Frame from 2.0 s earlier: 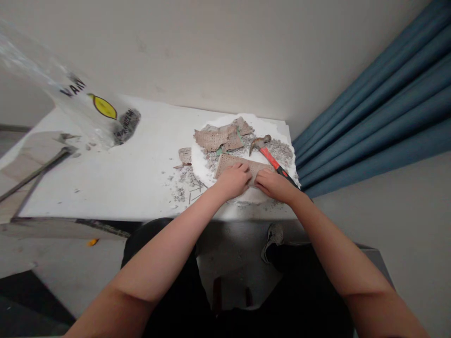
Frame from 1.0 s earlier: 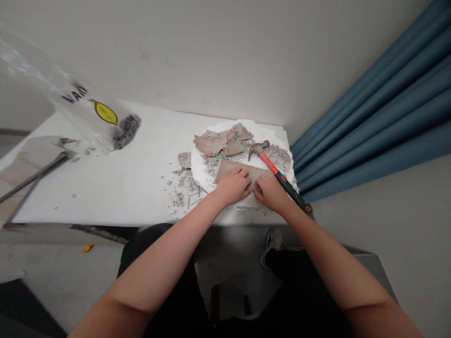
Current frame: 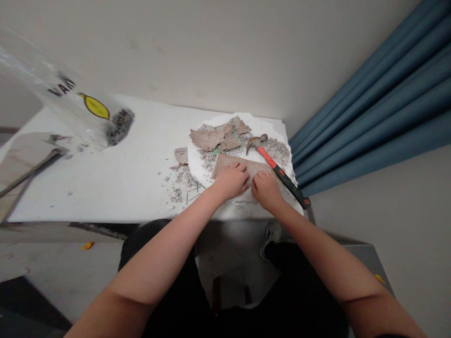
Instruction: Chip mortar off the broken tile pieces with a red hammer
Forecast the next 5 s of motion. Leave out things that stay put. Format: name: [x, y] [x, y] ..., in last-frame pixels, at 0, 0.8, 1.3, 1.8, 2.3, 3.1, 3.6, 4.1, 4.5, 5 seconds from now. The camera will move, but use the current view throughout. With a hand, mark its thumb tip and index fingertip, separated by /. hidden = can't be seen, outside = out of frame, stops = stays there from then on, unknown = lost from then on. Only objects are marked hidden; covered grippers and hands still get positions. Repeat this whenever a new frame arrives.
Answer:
left hand: [247, 185]/[245, 182] [248, 184]/[245, 181] [254, 182]/[251, 182] [254, 184]/[255, 177] [258, 182]/[252, 177] [259, 183]/[256, 176] [259, 182]/[254, 178] stops
right hand: [255, 182]/[253, 186] [254, 181]/[253, 186] [265, 182]/[258, 180] [265, 183]/[254, 173] [266, 182]/[256, 168] stops

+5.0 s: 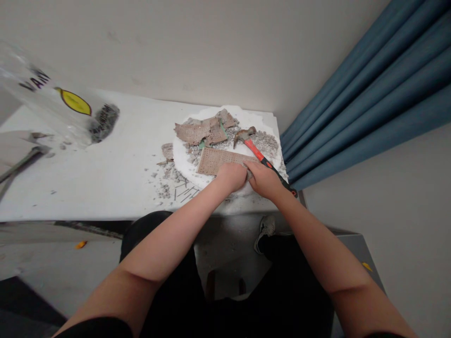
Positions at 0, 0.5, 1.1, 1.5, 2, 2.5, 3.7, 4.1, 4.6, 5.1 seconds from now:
red and black claw hammer: [258, 154] [258, 154] [258, 154] [258, 154] [258, 154] [258, 154] [258, 154] [257, 153] [256, 153] [272, 145]
textured pinkish rectangular tile piece: [228, 161] [228, 161] [228, 160] [229, 160] [228, 160] [228, 161] [240, 169] [233, 166] [240, 167] [240, 158]
left hand: [244, 176]/[241, 172] [246, 177]/[242, 172] [245, 176]/[241, 173] [243, 175]/[242, 171] [244, 176]/[242, 172] [243, 174]/[243, 170] [245, 165]/[243, 163] [177, 180]/[172, 184] [227, 180]/[230, 158] [227, 169]/[228, 147]
right hand: [252, 176]/[243, 163] [252, 178]/[244, 162] [253, 178]/[246, 161] [253, 179]/[246, 161] [253, 179]/[247, 160] [253, 179]/[246, 159] [253, 195]/[242, 184] [267, 169]/[268, 164] [268, 171]/[269, 166] [281, 163]/[279, 164]

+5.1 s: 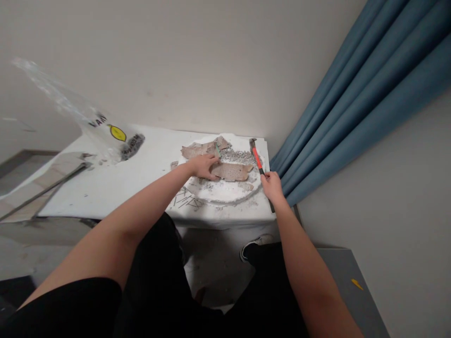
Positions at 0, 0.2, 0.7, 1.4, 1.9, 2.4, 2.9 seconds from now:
red and black claw hammer: [259, 162] [266, 157] [257, 158] [234, 189] [239, 191] [265, 185] [273, 185]
textured pinkish rectangular tile piece: [230, 172] [230, 172] [221, 161] stops
left hand: [218, 180]/[220, 163] [219, 179]/[222, 164] [217, 186]/[222, 172] [183, 182]/[185, 173] [186, 183]/[188, 178] [207, 207]/[220, 191] [203, 205]/[219, 183]
right hand: [262, 175]/[261, 176] [267, 170]/[265, 172] [254, 170]/[258, 172] [240, 200]/[238, 199] [244, 203]/[243, 204] [258, 199]/[258, 201] [269, 199]/[267, 202]

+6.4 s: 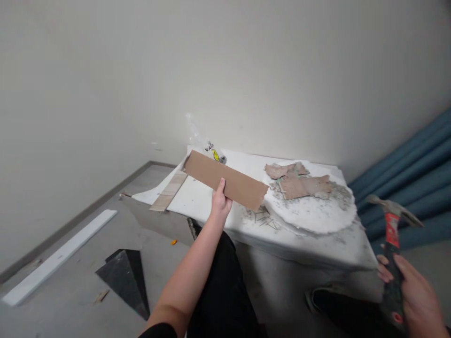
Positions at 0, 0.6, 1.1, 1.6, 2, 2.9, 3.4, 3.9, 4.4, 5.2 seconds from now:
red and black claw hammer: [392, 242] [420, 248] [414, 248] [409, 248] [419, 272] [409, 248] [418, 250] [414, 249] [414, 248] [407, 247]
long brown-backed tile strip: [225, 179] [275, 194] outside [403, 252] [386, 234] [320, 195] [322, 223] [319, 225] [328, 222] [320, 213]
left hand: [223, 179]/[224, 175] [269, 189]/[267, 182] [391, 313]/[362, 242] unknown
right hand: [392, 255]/[389, 257] [424, 266]/[404, 255] unknown

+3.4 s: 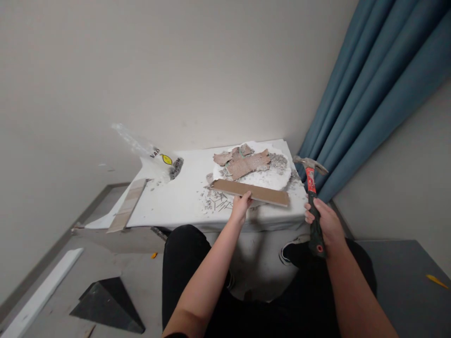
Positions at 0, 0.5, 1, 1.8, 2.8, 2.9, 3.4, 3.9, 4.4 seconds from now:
red and black claw hammer: [311, 190] [309, 190] [309, 189] [305, 190] [299, 190] [300, 190] [300, 191] [303, 189] [312, 189]
long brown-backed tile strip: [250, 192] [251, 195] [253, 191] [253, 185] [259, 184] [261, 185] [261, 184] [261, 184] [267, 181]
left hand: [249, 192]/[248, 191] [251, 203]/[256, 203] [259, 201]/[261, 206] [262, 195]/[260, 178] [223, 189]/[223, 191] [227, 188]/[225, 189] [243, 194]/[237, 192] [257, 194]/[255, 183] [274, 193]/[270, 178]
right hand: [311, 199]/[309, 200] [309, 198]/[307, 200] [309, 198]/[306, 199] [305, 197]/[304, 199] [299, 199]/[300, 202] [299, 200]/[300, 201] [299, 200]/[299, 201] [303, 200]/[302, 201] [311, 198]/[310, 199]

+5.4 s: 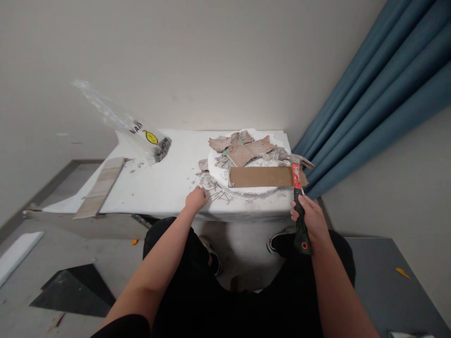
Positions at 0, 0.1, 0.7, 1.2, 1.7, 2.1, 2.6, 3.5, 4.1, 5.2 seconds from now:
red and black claw hammer: [297, 187] [296, 186] [278, 189] [275, 191] [277, 191] [276, 190] [277, 190] [264, 178] [247, 176] [249, 173]
left hand: [205, 197]/[205, 197] [205, 192]/[204, 192] [243, 173]/[242, 178] [232, 170]/[230, 175] [232, 168]/[229, 173] [231, 165]/[228, 170] [232, 168]/[230, 172] stops
right hand: [296, 196]/[295, 198] [295, 195]/[294, 198] [278, 197]/[277, 204] [276, 203]/[276, 210] [277, 203]/[277, 207] [277, 202]/[277, 207] [277, 202]/[277, 207] [265, 197]/[265, 190] [252, 190]/[251, 187] [252, 188]/[250, 184]

